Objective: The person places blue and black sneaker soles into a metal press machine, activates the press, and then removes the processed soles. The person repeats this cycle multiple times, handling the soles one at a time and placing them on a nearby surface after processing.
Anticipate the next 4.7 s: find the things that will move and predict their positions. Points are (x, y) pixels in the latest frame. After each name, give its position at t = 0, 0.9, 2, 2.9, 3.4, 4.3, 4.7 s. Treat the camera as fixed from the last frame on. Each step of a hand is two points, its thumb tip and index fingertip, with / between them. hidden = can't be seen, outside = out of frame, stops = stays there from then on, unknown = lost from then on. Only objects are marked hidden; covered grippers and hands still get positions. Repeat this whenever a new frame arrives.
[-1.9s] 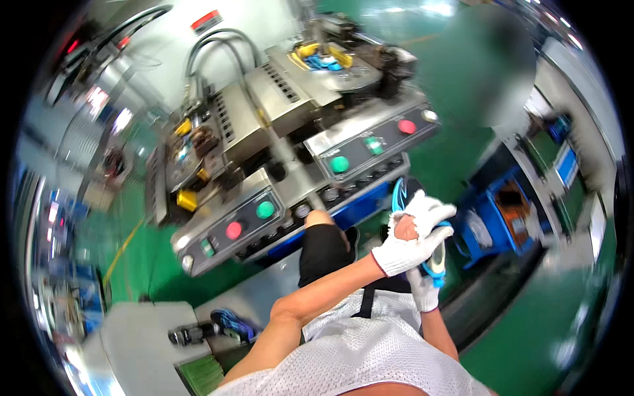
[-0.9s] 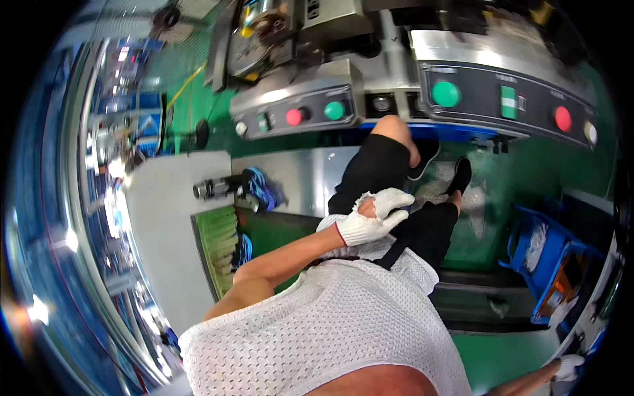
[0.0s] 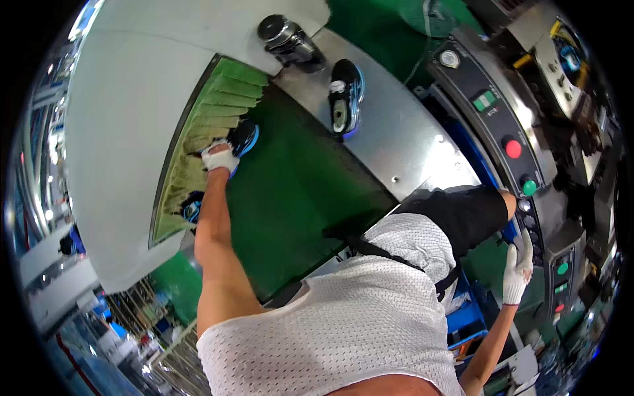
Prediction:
blue and black sneaker: (239, 144) (550, 238) hidden hidden hidden hidden hidden
blue and black sneaker: (569, 57) (583, 67) (423, 126) (397, 121) (417, 150) (495, 367) (499, 393)
right hand: (513, 246)/(526, 230) (530, 240)/(530, 222) unknown

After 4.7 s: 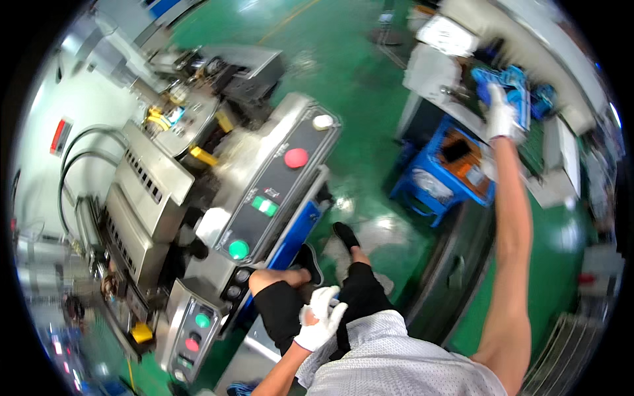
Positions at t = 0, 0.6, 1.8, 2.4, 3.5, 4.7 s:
blue and black sneaker: (500, 91) (504, 61) stops
blue and black sneaker: (173, 116) (173, 116) (173, 116) (173, 116) (197, 110) (245, 368)
blue and black sneaker: hidden hidden outside (252, 350) (381, 230) (221, 119)
left hand: (342, 307)/(337, 290) (324, 306)/(317, 295) outside (254, 369)/(247, 363) (158, 100)/(152, 93) (245, 378)/(236, 372)
right hand: (488, 89)/(499, 94) (438, 157)/(444, 146) (266, 315)/(246, 313) (266, 362)/(260, 355) (392, 247)/(396, 231) (211, 124)/(221, 109)

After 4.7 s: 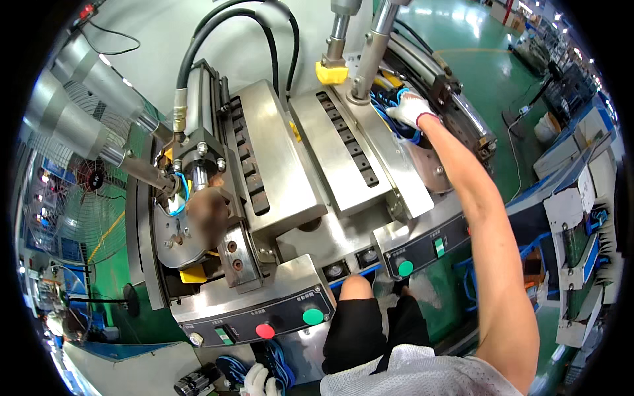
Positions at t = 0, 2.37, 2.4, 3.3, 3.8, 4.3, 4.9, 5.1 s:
blue and black sneaker: (272, 364) (274, 356) (274, 356) (350, 344) (571, 321) (604, 279) hidden hidden
blue and black sneaker: (396, 111) (414, 83) stops
left hand: (273, 378)/(267, 369) outside outside/(275, 394) (364, 356)/(360, 352) (464, 352)/(491, 337) (426, 349)/(433, 331) (271, 392)/(268, 391) outside
right hand: (390, 110)/(402, 102) (392, 281)/(396, 248) (388, 292)/(390, 261) (365, 391)/(391, 361) (564, 329)/(565, 330) (588, 277)/(587, 285) (410, 313)/(406, 291) (381, 319)/(370, 301)

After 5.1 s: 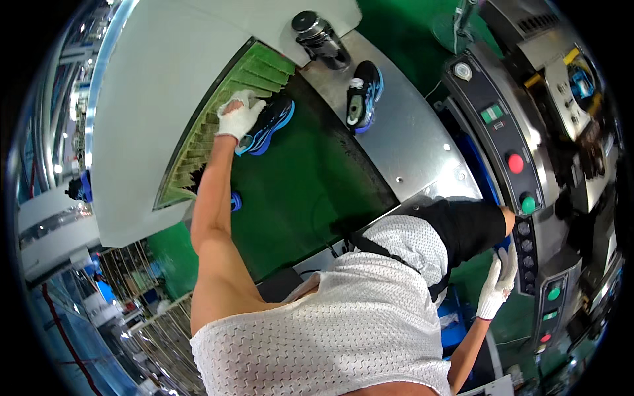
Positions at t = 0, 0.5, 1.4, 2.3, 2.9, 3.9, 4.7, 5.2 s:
blue and black sneaker: (582, 82) (582, 82) (555, 63) (393, 123) (392, 111) (383, 124) stops
blue and black sneaker: (266, 124) (324, 166) (505, 267) hidden (579, 76) hidden hidden hidden
left hand: (266, 109)/(255, 106) (320, 176)/(313, 161) (573, 77)/(578, 62) (385, 135)/(386, 115) (393, 137)/(392, 116) unknown
right hand: (499, 260)/(513, 245) (463, 228)/(474, 207) (497, 314)/(516, 284) unknown

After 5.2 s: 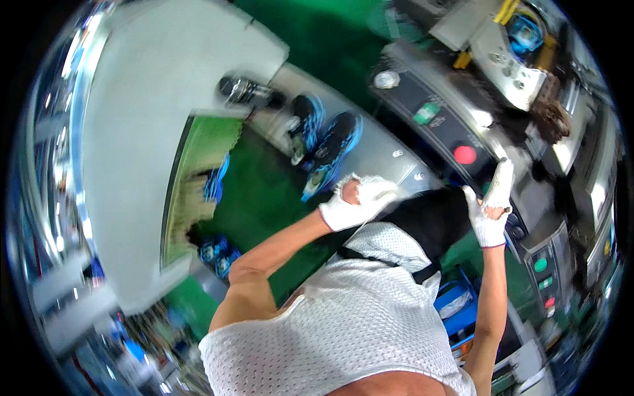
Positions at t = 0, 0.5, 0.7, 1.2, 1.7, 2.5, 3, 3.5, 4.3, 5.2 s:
blue and black sneaker: hidden hidden hidden hidden hidden (596, 204) (582, 344) (493, 250) (495, 339) outside
blue and black sneaker: (227, 262) (230, 259) (234, 262) (283, 235) (494, 305) (478, 298) (563, 306) (595, 197) (613, 225) (613, 225)
left hand: (391, 196)/(392, 191) (221, 259)/(212, 260) (224, 259)/(220, 258) (266, 224)/(264, 220) (447, 257)/(454, 250) (609, 192)/(611, 188) (552, 282)/(556, 292) (433, 247)/(447, 255) (458, 255)/(470, 259) (438, 323)/(450, 327)
right hand: (476, 190)/(507, 162) (487, 208)/(515, 187) (481, 227)/(503, 203) (454, 236)/(486, 220) (416, 253)/(437, 232) (425, 304)/(438, 306) (544, 307)/(543, 304) (593, 187)/(597, 194) (509, 252)/(540, 260) outside

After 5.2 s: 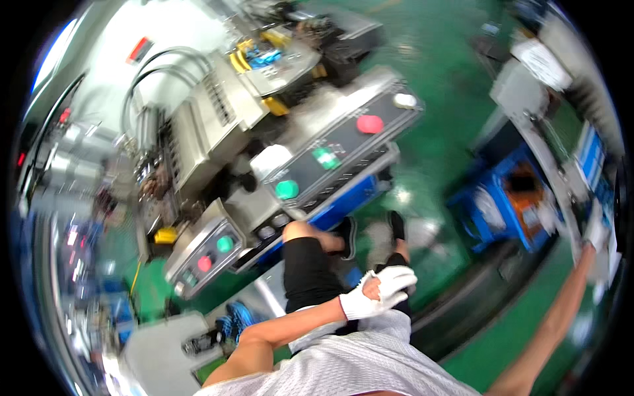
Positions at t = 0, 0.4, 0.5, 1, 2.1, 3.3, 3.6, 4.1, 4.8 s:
blue and black sneaker: (241, 319) (241, 319) (241, 319) (241, 319) (299, 293) hidden hidden hidden hidden
blue and black sneaker: outside outside outside outside hidden outside outside (274, 391) (257, 257)
left hand: (402, 297)/(413, 280) (317, 297)/(316, 292) (282, 313)/(281, 310) (252, 395)/outside (278, 293)/(275, 282) (302, 305)/(298, 299) (265, 361)/(260, 360) (274, 388)/(270, 395) (166, 230)/(154, 217)
right hand: (593, 193)/(596, 190) (569, 195)/(575, 195) (534, 207)/(541, 204) (378, 228)/(376, 203) (293, 332)/(296, 291) (471, 164)/(475, 163) (349, 228)/(351, 204) (289, 265)/(274, 247) (270, 247)/(264, 247)

